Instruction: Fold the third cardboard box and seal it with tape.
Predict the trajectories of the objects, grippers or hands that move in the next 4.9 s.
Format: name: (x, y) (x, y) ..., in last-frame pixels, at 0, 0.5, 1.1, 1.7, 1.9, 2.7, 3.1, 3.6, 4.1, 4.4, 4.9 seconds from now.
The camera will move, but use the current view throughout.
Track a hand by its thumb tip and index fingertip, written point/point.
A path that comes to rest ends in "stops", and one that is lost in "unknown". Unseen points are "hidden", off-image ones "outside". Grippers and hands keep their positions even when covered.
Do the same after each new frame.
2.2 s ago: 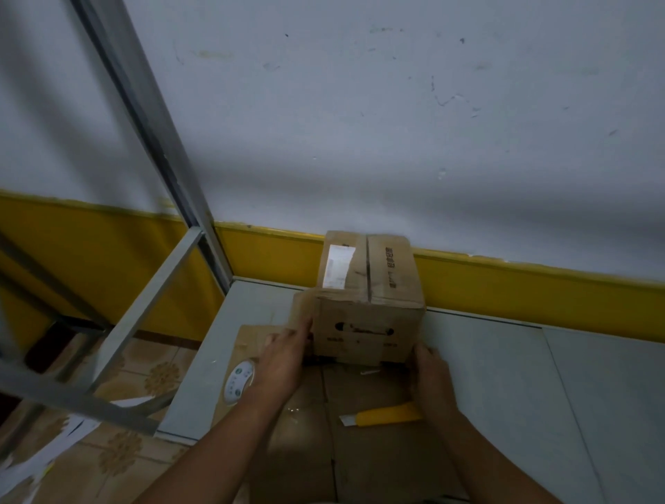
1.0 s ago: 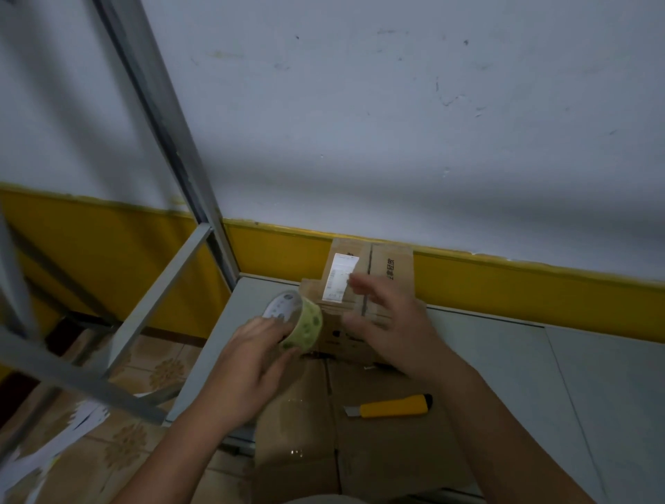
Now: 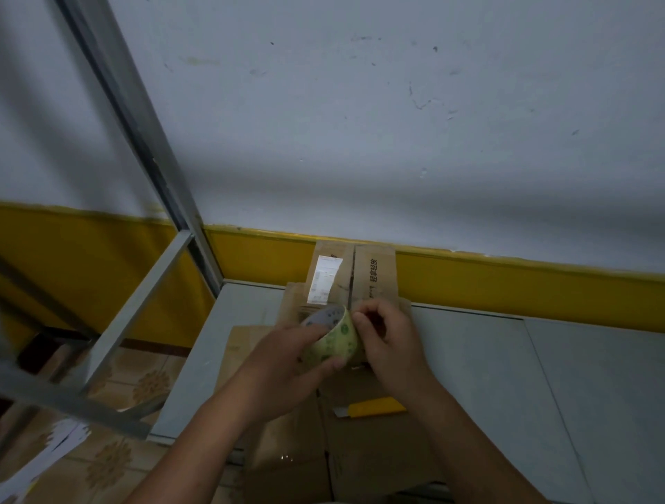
roll of clear tape: (331, 335) (311, 336) (290, 344) (262, 329) (258, 319) (263, 328) (276, 331) (276, 332) (270, 331) (262, 326) (259, 320)
yellow utility knife: (374, 407) (374, 407) (374, 407) (374, 407) (374, 407) (374, 407) (374, 407) (374, 407) (368, 404) (361, 398) (301, 348)
left hand: (342, 360)/(341, 355) (335, 331)/(307, 352) (314, 335)/(293, 357) (294, 312)/(256, 334) (297, 305)/(257, 313) (302, 312)/(269, 308) (300, 313)/(280, 323) (299, 314)/(297, 300) (298, 313)/(307, 281) (296, 311)/(307, 282) (293, 304)/(304, 276)
right hand: (353, 316)/(349, 316) (366, 316)/(357, 319) (388, 300)/(386, 301) (408, 304)/(405, 305) (405, 313)/(400, 316) (406, 318)/(401, 325) (399, 331)/(401, 332) (399, 325)/(399, 313) (384, 393)/(385, 372) (362, 413)/(362, 397) (308, 321)/(306, 346)

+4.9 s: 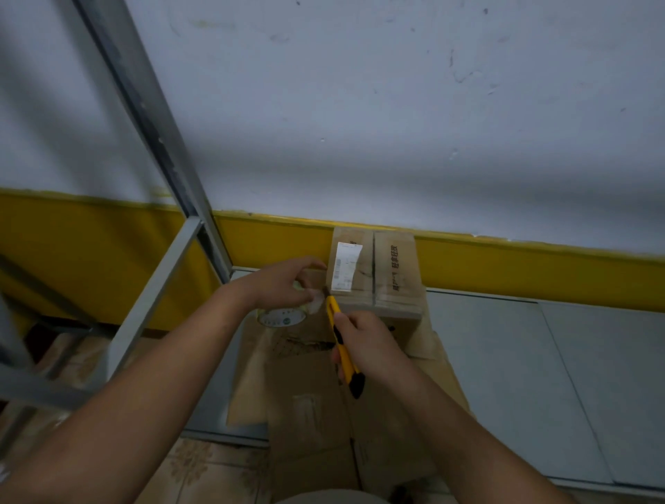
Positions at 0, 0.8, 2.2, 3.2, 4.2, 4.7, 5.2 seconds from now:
roll of clear tape: (283, 312) (282, 308) hidden (291, 348) (309, 366) stops
yellow utility knife: (344, 346) (343, 333) (366, 389) (377, 393) (388, 395) stops
left hand: (317, 294)/(326, 264) (314, 294)/(327, 268) (286, 324)/(299, 291) (300, 365)/(316, 339) (318, 294)/(322, 287) (354, 307)/(357, 298) (332, 311)/(350, 298)
right hand: (339, 314)/(336, 340) (334, 303)/(335, 329) (365, 397)/(366, 384) (378, 394)/(379, 371) (421, 308)/(421, 292) (394, 311)/(393, 301) (417, 320)/(401, 301)

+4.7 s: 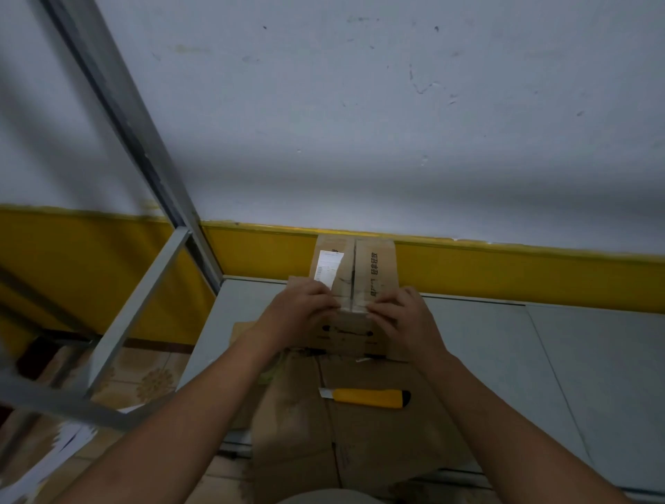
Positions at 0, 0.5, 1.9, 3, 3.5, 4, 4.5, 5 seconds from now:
small cardboard box with white label: (353, 295) (353, 295) (353, 295) (353, 295) (353, 282) (343, 284) (345, 298) (365, 324)
left hand: (333, 310)/(336, 302) (312, 315)/(329, 302) (302, 313)/(307, 315) (299, 313)/(303, 302) (333, 282)/(320, 271) (260, 250)/(304, 269) (286, 280)/(301, 293) (304, 325)/(299, 279)
right hand: (371, 314)/(371, 304) (395, 322)/(379, 304) (415, 322)/(411, 309) (392, 324)/(395, 309) (387, 299)/(390, 279) (384, 334)/(399, 282) (402, 341)/(404, 310) (423, 332)/(433, 298)

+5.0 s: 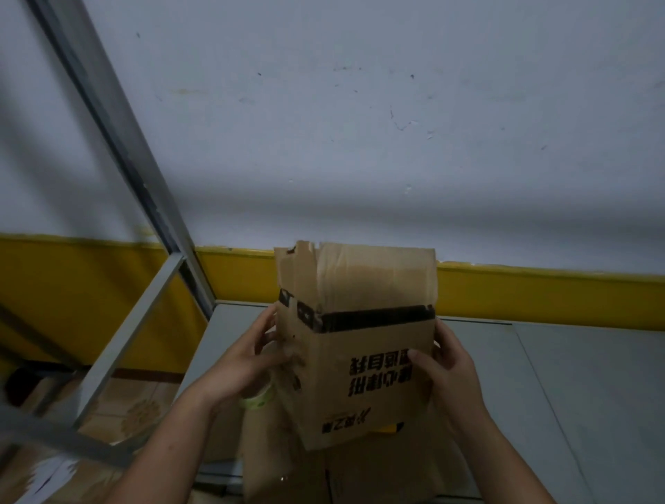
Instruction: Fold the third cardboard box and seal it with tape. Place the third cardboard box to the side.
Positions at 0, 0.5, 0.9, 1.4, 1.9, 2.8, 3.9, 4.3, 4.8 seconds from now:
small cardboard box with white label: (355, 345) (344, 338) (345, 350) (339, 343) (346, 335) (490, 374) outside outside outside
left hand: (296, 347)/(291, 302) (270, 306)/(267, 286) (265, 311)/(274, 293) (286, 325)/(277, 294) (294, 312)/(275, 295) (449, 293)/(446, 292) outside outside outside
right hand: (411, 352)/(420, 318) (419, 316)/(405, 303) (422, 325)/(397, 325) (397, 326)/(394, 321) (402, 299)/(404, 293) (597, 405)/(608, 375) outside outside outside

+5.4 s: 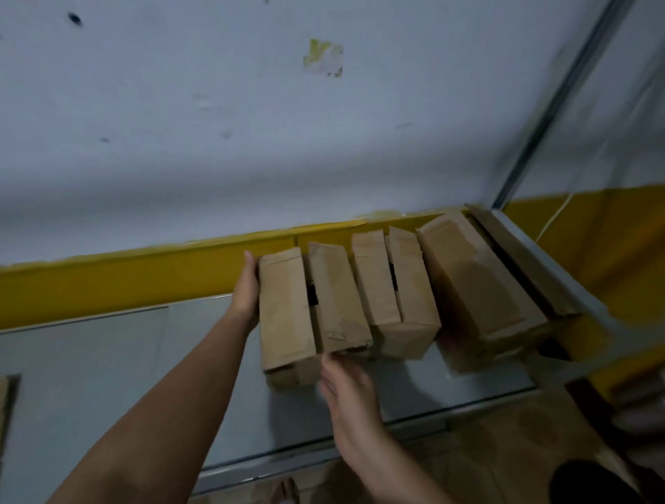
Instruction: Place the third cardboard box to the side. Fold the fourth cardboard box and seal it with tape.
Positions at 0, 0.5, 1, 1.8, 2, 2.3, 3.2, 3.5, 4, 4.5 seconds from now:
small cardboard box with white label: (312, 312) (338, 319) (337, 303) (339, 277) (339, 277) (339, 277) hidden hidden hidden hidden
left hand: (248, 251)/(282, 266) (294, 295)/(285, 278) (302, 284)/(288, 269) (199, 323)/(170, 295) (61, 406)/(7, 380) outside outside outside outside outside
right hand: (321, 364)/(323, 361) (340, 356)/(342, 354) (330, 335)/(337, 331) (235, 324)/(250, 268) (92, 414)/(102, 307) outside outside outside outside outside

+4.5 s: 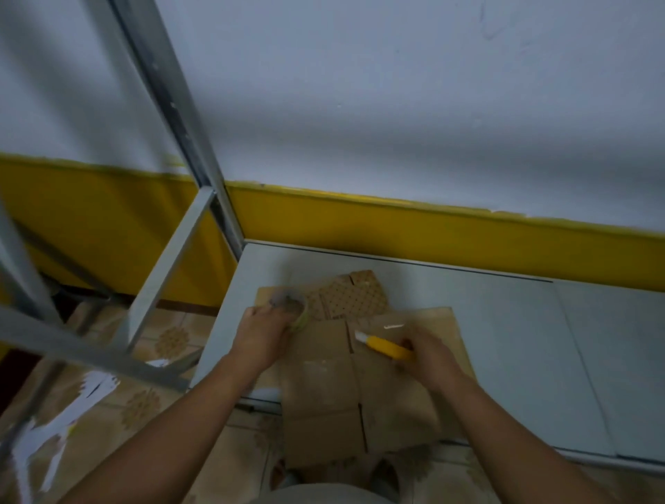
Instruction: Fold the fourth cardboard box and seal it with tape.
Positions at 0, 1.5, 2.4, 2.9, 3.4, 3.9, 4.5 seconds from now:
roll of clear tape: (289, 310) (273, 276) stops
yellow utility knife: (387, 348) (505, 359) stops
plain brown cardboard box: (372, 382) (367, 373) (372, 333) (358, 330) (371, 322) (377, 318) (374, 323)
left hand: (286, 326)/(301, 314) (293, 353)/(271, 339) (315, 353)/(293, 300) (312, 378)/(303, 319) (324, 371)/(315, 306) (308, 304)/(309, 275) (305, 277)/(294, 246)
right hand: (392, 365)/(396, 349) (445, 360)/(462, 353) (459, 319)/(464, 303) (423, 400)/(424, 336) (468, 354)/(452, 319) (452, 290)/(453, 273) (448, 297)/(435, 276)

